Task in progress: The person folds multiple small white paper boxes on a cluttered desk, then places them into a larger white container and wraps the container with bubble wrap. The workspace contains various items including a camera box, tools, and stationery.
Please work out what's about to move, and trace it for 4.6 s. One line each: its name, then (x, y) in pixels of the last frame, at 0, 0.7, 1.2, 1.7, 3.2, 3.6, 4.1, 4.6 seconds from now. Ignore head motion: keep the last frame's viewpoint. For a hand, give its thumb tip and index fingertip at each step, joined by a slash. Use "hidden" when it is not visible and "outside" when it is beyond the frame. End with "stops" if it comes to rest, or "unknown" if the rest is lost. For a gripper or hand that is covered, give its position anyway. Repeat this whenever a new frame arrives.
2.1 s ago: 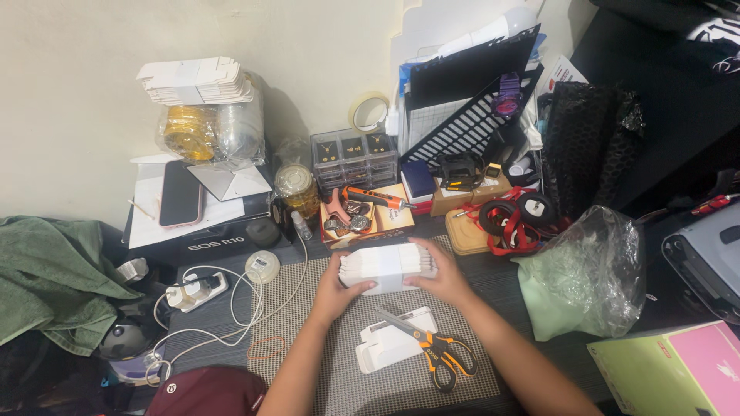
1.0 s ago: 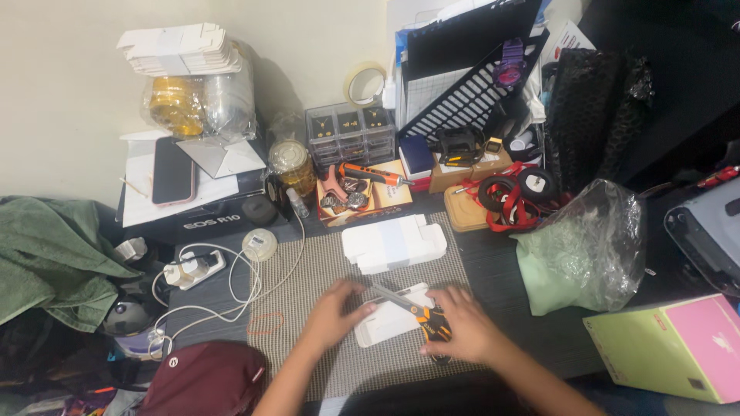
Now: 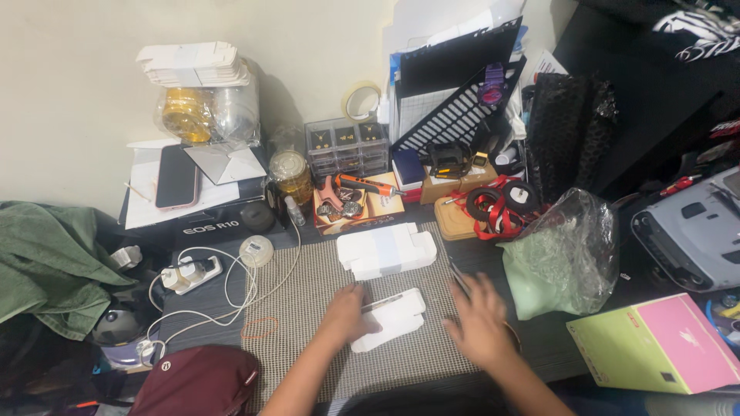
banded bundle of flat white boxes: (386, 251) (386, 251) (383, 251) (374, 283) stops
small stack of loose flat white boxes: (388, 319) (390, 311) (428, 238) (414, 272) (379, 297) (361, 298) (341, 301) (327, 284)
orange and black scissors: (468, 295) (482, 317) stops
clear plastic bag: (565, 252) (565, 252) (565, 252) (565, 252) (552, 230) (416, 262) (419, 247) (388, 195)
left hand: (376, 330)/(365, 305) (376, 318)/(366, 294) (359, 262)/(340, 244) (346, 300)/(327, 273) (369, 293)/(371, 271) (353, 294)/(354, 265) (333, 291)/(341, 271) (313, 274)/(330, 266)
right hand: (445, 321)/(451, 278) (407, 321)/(411, 304) (429, 241)/(423, 231) (419, 277)/(414, 264) (561, 271)/(556, 251) (437, 305)/(428, 294) (484, 221)/(486, 215) (414, 245)/(417, 200)

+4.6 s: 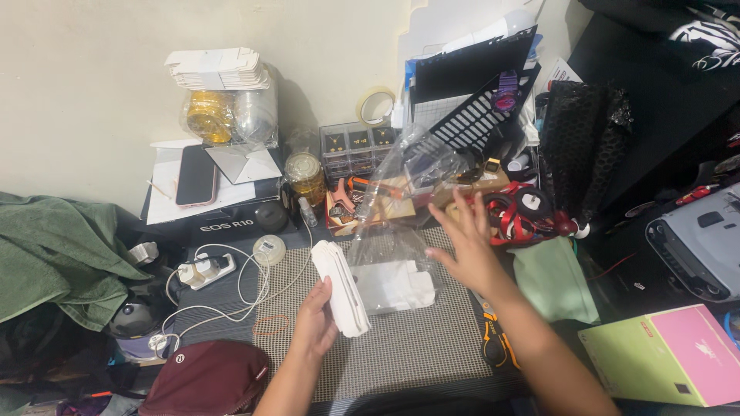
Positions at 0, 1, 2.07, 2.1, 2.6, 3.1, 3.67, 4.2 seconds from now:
banded bundle of flat white boxes: (387, 287) (387, 287) (387, 287) (387, 287) (387, 287) (387, 287) (382, 291) (376, 324)
small stack of loose flat white boxes: (340, 289) (309, 291) (336, 290) (339, 291) (364, 290) (354, 283) (233, 283) (287, 283)
clear plastic bag: (402, 202) (378, 233) (389, 277) (391, 279) (387, 251) (382, 239) (296, 250) (307, 253)
left hand: (326, 278)/(343, 271) (296, 286)/(307, 278) (338, 317)/(337, 296) (347, 320)/(341, 297) (396, 336)/(367, 294) (364, 312)/(357, 285) (245, 309)/(244, 293) (305, 314)/(297, 300)
right hand: (428, 253)/(432, 208) (439, 208)/(440, 190) (441, 269)/(439, 246) (440, 270)/(436, 248) (439, 275)/(426, 244) (448, 279)/(427, 231) (402, 314)/(393, 262) (404, 342)/(394, 298)

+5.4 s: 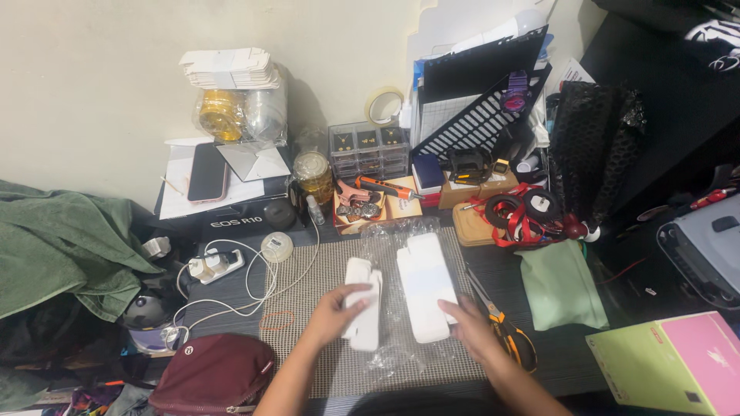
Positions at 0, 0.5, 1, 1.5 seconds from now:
small stack of loose flat white boxes: (362, 304) (389, 300) (388, 297) (380, 294)
left hand: (374, 307)/(374, 288) (387, 307)/(381, 274) (388, 305)/(382, 274) (383, 324)/(373, 282)
right hand: (443, 302)/(437, 296) (440, 315)/(458, 279) (438, 321)/(451, 284) (444, 315)/(440, 295)

